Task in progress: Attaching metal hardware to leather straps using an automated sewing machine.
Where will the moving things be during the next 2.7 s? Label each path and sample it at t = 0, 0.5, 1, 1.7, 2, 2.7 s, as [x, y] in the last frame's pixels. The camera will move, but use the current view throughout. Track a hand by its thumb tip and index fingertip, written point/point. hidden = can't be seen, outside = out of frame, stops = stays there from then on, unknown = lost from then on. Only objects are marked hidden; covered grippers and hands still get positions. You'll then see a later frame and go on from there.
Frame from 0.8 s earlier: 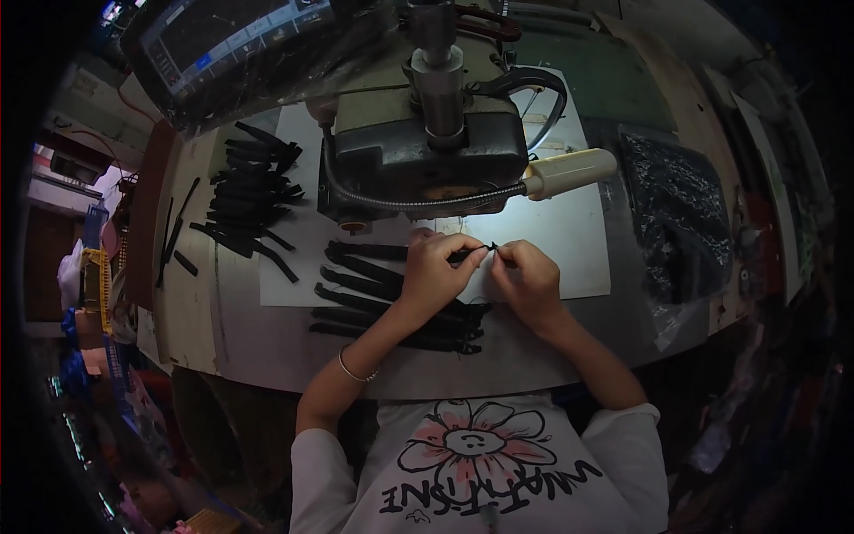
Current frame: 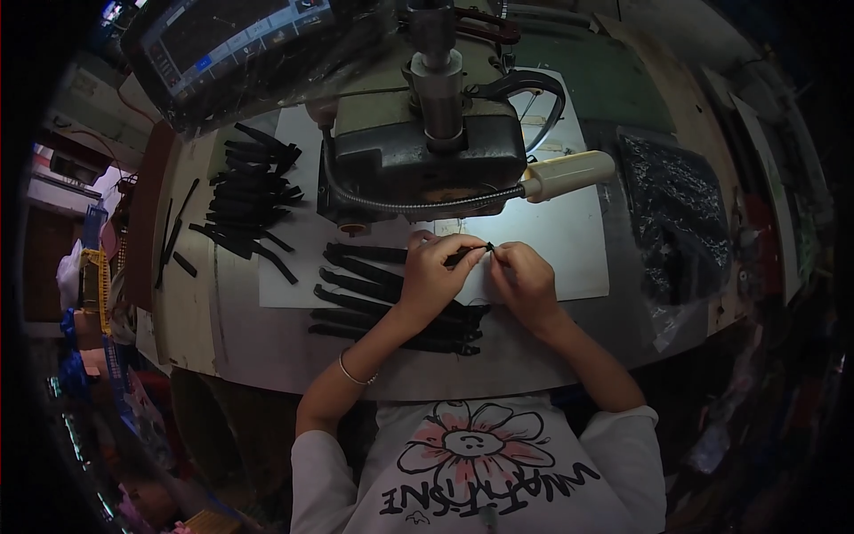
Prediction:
black leather strap with small metal fitting: [471, 251] [473, 251] [471, 252] [471, 251] [470, 249] [451, 249]
left hand: [482, 255]/[479, 251] [481, 255]/[479, 251] [482, 256]/[477, 251] [481, 255]/[474, 249] [476, 254]/[470, 246] [457, 261]/[452, 245]
right hand: [494, 260]/[501, 259] [493, 260]/[500, 255] [493, 263]/[500, 256] [493, 262]/[499, 255] [493, 258]/[499, 254] [467, 252]/[467, 251]

